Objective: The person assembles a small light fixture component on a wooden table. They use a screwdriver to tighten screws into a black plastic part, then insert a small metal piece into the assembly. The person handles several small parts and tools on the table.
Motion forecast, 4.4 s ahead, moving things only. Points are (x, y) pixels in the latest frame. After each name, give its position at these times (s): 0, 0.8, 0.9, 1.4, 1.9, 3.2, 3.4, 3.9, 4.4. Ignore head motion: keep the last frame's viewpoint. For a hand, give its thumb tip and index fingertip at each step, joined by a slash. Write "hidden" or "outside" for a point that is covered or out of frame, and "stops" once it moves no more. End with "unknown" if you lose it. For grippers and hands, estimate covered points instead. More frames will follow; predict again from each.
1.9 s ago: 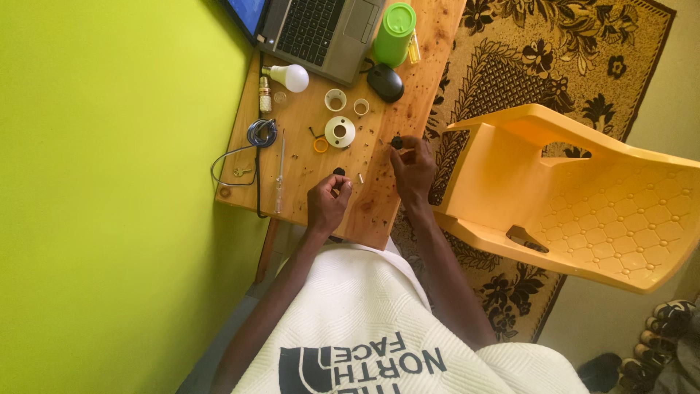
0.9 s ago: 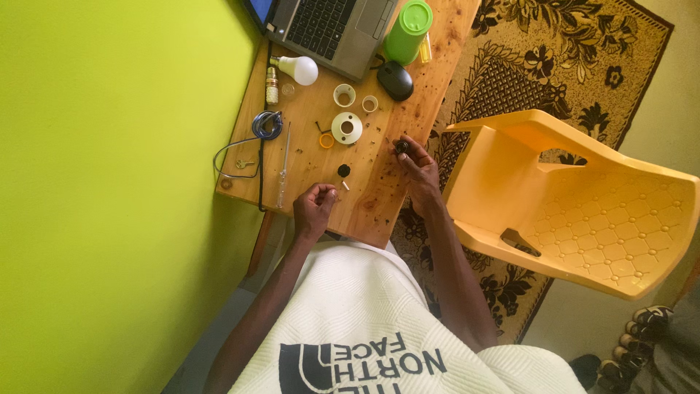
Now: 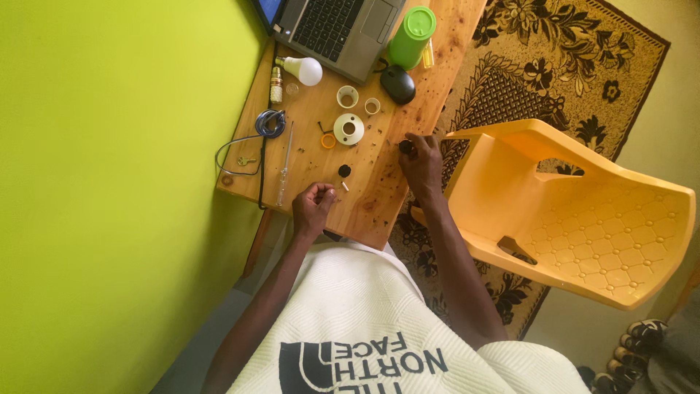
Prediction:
left hand: (332, 190)/(332, 190) (330, 193)/(330, 189) (331, 193)/(329, 188) (329, 191)/(328, 191) (358, 164)/(357, 161) (355, 172)/(356, 163) (356, 174)/(355, 162) (352, 177)/(353, 171) (340, 182)/(338, 183)
right hand: (404, 154)/(408, 133) (343, 204)/(345, 196) (342, 203)/(344, 196) (361, 178)/(357, 182) (377, 161)/(367, 166) (365, 168)/(360, 168) (364, 167)/(360, 167) (360, 174)/(358, 179) (362, 185)/(362, 183)

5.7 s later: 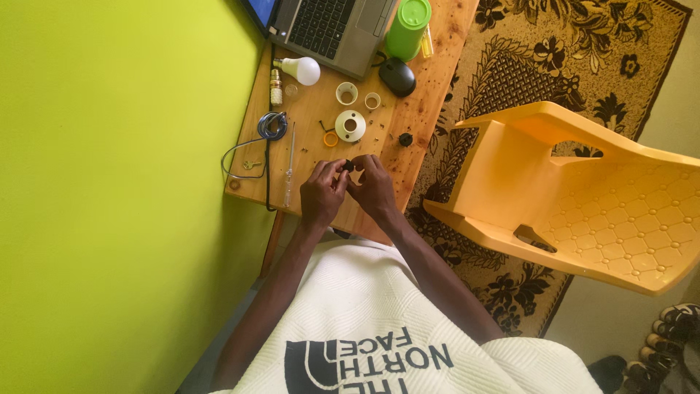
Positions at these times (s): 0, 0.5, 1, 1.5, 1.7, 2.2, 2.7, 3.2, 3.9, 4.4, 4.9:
left hand: (345, 172)/(343, 159) (339, 172)/(337, 160) (350, 175)/(342, 158) (351, 177)/(345, 161) (340, 171)/(337, 162) (340, 183)/(338, 171) (338, 186)/(336, 175) (342, 182)/(338, 180) (336, 187)/(334, 188) (317, 186)/(315, 187) (315, 170)/(312, 168)
right hand: (344, 177)/(354, 164) (346, 174)/(355, 161) (347, 179)/(351, 160) (346, 181)/(353, 163) (350, 177)/(359, 161) (355, 180)/(362, 164) (353, 179)/(359, 160) (376, 181)/(381, 179) (372, 161)/(375, 157) (367, 172)/(369, 170) (376, 171)/(376, 174)

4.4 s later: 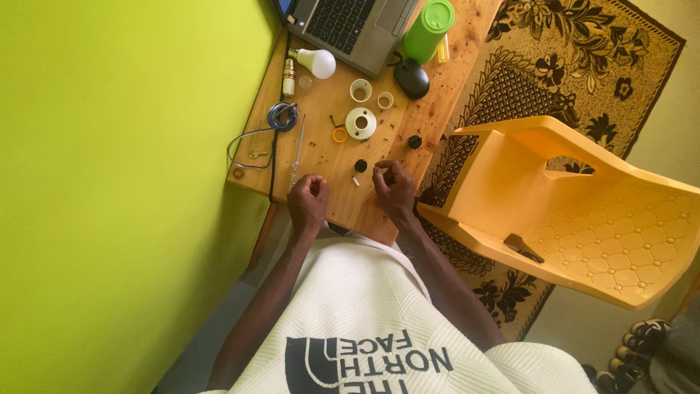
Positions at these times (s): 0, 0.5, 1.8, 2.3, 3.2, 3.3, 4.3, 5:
left hand: (325, 181)/(323, 182) (324, 165)/(321, 163) (349, 177)/(349, 173) (350, 174)/(352, 171) (356, 176)/(358, 171) (356, 176)/(358, 172) (355, 171)/(357, 166) (352, 169)/(354, 166)
right hand: (376, 171)/(378, 170) (385, 171)/(384, 174) (360, 177)/(372, 161) (359, 177)/(366, 163) (357, 179)/(364, 162) (357, 179)/(364, 162) (358, 180)/(366, 164) (357, 182)/(365, 168)

